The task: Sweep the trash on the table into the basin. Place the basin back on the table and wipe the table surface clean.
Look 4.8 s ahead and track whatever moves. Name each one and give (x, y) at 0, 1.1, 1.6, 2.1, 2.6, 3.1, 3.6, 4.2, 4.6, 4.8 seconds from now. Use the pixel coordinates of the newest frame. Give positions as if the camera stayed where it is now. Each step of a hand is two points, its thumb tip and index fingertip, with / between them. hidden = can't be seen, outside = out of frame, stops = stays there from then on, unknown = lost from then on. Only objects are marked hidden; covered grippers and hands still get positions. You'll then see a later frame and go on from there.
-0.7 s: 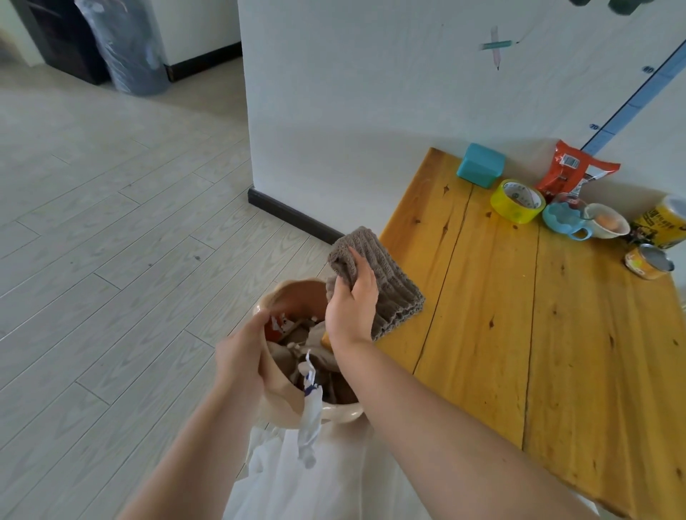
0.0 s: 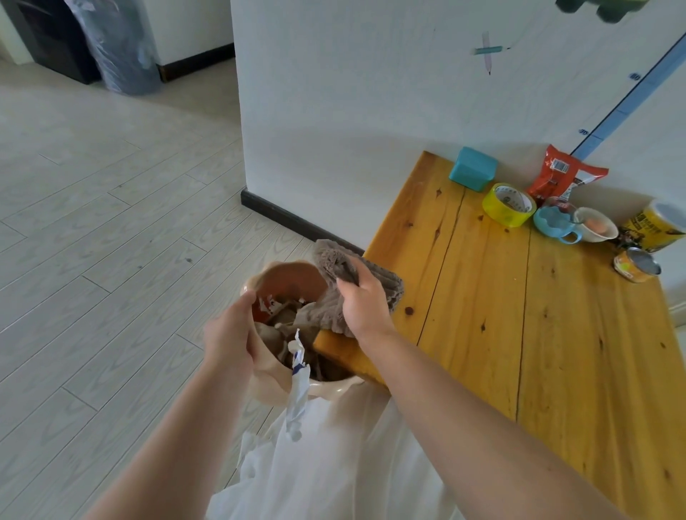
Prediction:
peach plastic basin: (297, 335) (244, 267) (333, 214) (368, 199) (427, 213) (433, 215) (460, 216) (515, 228) (508, 221) (507, 222)
brown ribbed cloth: (352, 287) (405, 267) (409, 295) (480, 241) (594, 294) (570, 313) (525, 299) (570, 341) (577, 337) (578, 341)
left hand: (255, 290)/(259, 306) (167, 231)/(177, 246) (275, 187)/(288, 206) (314, 177)/(319, 195) (376, 181)/(368, 203) (385, 182)/(379, 203) (411, 178)/(407, 206) (478, 190)/(464, 211) (458, 173)/(464, 192) (430, 197)/(443, 214)
right hand: (336, 272)/(326, 250) (423, 251)/(429, 224) (447, 280)/(454, 262) (518, 228)/(535, 204) (632, 286)/(652, 274) (548, 290)/(556, 268) (484, 308)/(483, 277) (523, 349)/(529, 316) (527, 354)/(526, 316) (536, 347)/(532, 311)

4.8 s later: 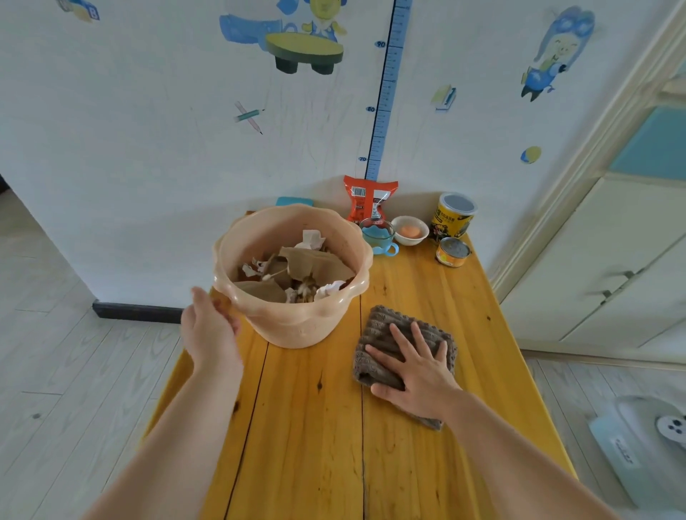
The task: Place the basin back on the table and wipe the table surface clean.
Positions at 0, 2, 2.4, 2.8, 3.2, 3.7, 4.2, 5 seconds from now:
brown ribbed cloth: (405, 359) (435, 413) (536, 466) (386, 441) (295, 413) (310, 445) (403, 419) (434, 367)
left hand: (196, 289)/(223, 298) (398, 393)/(394, 364) (397, 421)/(394, 391) (313, 387)/(320, 374) (269, 389)/(280, 373) (298, 395)/(304, 384) (363, 383)/(341, 358) (402, 333)/(380, 325)
right hand: (369, 385)/(365, 343) (386, 426)/(394, 385) (480, 454)/(494, 416) (333, 460)/(340, 410) (244, 442)/(256, 382) (258, 508)/(252, 440) (434, 374)/(438, 350) (458, 334)/(473, 325)

